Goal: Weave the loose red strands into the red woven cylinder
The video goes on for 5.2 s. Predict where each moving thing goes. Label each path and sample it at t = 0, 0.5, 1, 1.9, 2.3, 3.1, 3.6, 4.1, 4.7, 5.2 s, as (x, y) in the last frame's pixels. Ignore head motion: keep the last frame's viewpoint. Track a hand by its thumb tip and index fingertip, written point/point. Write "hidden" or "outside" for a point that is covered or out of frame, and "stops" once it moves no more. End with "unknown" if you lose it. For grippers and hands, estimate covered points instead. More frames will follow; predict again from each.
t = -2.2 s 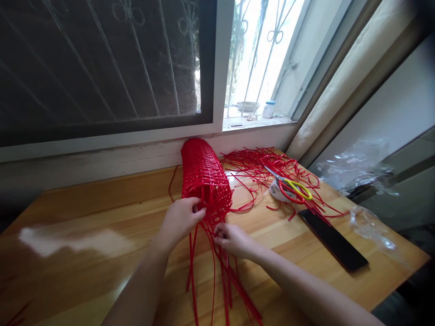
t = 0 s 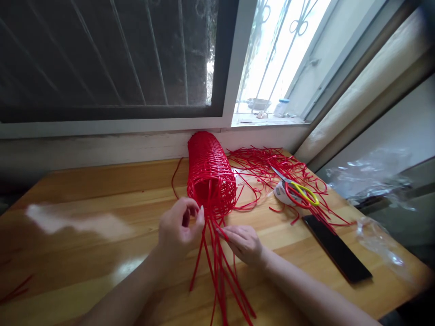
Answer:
left hand: (200, 209)/(198, 211) (206, 221)/(200, 217) (210, 212)/(208, 212) (217, 210)/(212, 214) (224, 220)/(218, 225) (213, 210)/(209, 215) (214, 210)/(209, 213) (213, 207)/(209, 212) (216, 209)/(213, 209) (219, 214)/(216, 220)
right hand: (227, 236)/(217, 232) (232, 234)/(223, 231) (224, 220)/(214, 214) (217, 201)/(209, 197) (222, 215)/(223, 212) (222, 220)/(219, 224) (223, 224)/(224, 232) (221, 221)/(222, 226) (218, 203)/(220, 207) (218, 210)/(221, 207)

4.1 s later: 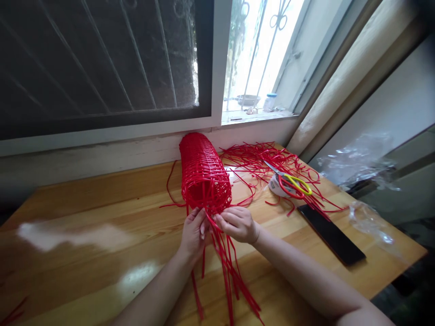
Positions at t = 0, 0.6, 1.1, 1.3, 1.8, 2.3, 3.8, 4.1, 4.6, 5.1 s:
left hand: (207, 208)/(205, 213) (212, 209)/(209, 210) (215, 214)/(213, 220) (223, 227)/(221, 229) (219, 222)/(220, 219) (214, 231)/(210, 232) (207, 215)/(199, 218) (208, 215)/(201, 217) (211, 213)/(204, 215) (214, 217)/(210, 224)
right hand: (218, 220)/(218, 226) (212, 204)/(214, 207) (213, 211)/(215, 207) (220, 219)/(219, 216) (223, 218)/(225, 224) (230, 246)/(236, 250) (220, 230)/(210, 223) (221, 225)/(210, 218) (212, 206)/(207, 205) (208, 216)/(210, 199)

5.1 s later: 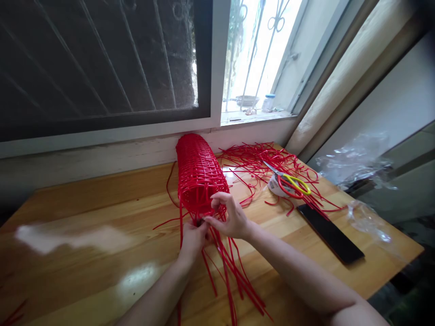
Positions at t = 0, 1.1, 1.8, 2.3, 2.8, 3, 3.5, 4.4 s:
left hand: (214, 218)/(211, 224) (212, 214)/(209, 221) (216, 217)/(210, 221) (217, 218)/(208, 227) (212, 208)/(205, 220) (213, 204)/(208, 211) (211, 209)/(210, 213) (208, 204)/(201, 220)
right hand: (209, 217)/(210, 200) (228, 239)/(230, 244) (227, 257)/(226, 254) (221, 229)/(221, 233) (223, 232)/(223, 234) (221, 236)/(220, 238) (223, 249)/(214, 250) (232, 213)/(227, 211)

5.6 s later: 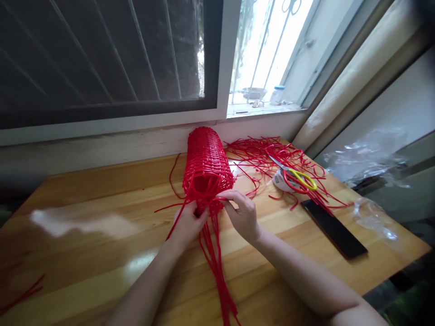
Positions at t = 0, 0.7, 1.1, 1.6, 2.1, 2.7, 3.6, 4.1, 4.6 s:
left hand: (210, 208)/(209, 209) (207, 208)/(208, 206) (206, 208)/(206, 205) (210, 210)/(209, 206) (212, 209)/(216, 207) (216, 208)/(218, 200) (215, 211)/(217, 207) (217, 211)/(223, 209) (221, 212)/(223, 207)
right hand: (224, 200)/(219, 199) (223, 203)/(211, 202) (221, 204)/(210, 203) (216, 203)/(210, 202) (218, 200)/(213, 200) (221, 212)/(217, 210) (217, 208)/(215, 210) (223, 208)/(221, 209) (228, 221)/(232, 224)

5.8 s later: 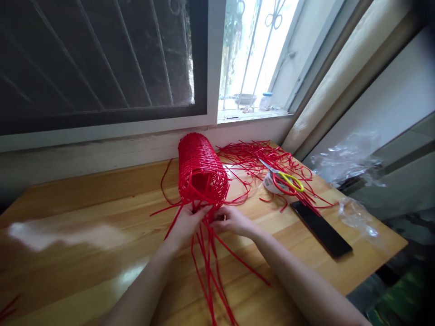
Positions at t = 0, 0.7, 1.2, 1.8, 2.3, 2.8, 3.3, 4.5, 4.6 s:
left hand: (211, 206)/(213, 203) (197, 227)/(185, 219) (185, 205)/(190, 196) (188, 199)/(191, 180) (188, 214)/(183, 195) (191, 219)/(193, 210) (202, 222)/(200, 204) (200, 219)/(199, 209) (198, 220)/(199, 210)
right hand: (212, 225)/(212, 226) (206, 231)/(206, 229) (237, 188)/(232, 178) (224, 211)/(224, 212) (220, 236)/(215, 244) (212, 217)/(209, 221) (217, 211)/(213, 208) (203, 228)/(208, 232) (202, 227)/(204, 230)

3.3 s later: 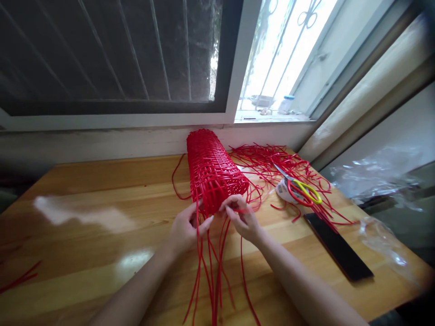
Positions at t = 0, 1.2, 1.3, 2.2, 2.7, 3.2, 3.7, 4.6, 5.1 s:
left hand: (212, 220)/(211, 201) (209, 217)/(209, 207) (207, 218)/(209, 207) (205, 210)/(208, 205) (207, 213)/(210, 214) (202, 212)/(202, 208) (181, 218)/(180, 223) (188, 214)/(189, 212) (194, 214)/(197, 215)
right hand: (228, 211)/(224, 208) (212, 226)/(217, 232) (211, 225)/(213, 228) (213, 215)/(216, 218) (211, 213)/(213, 215) (205, 219)/(207, 212) (210, 222)/(208, 205) (214, 210)/(221, 196) (218, 209)/(225, 214)

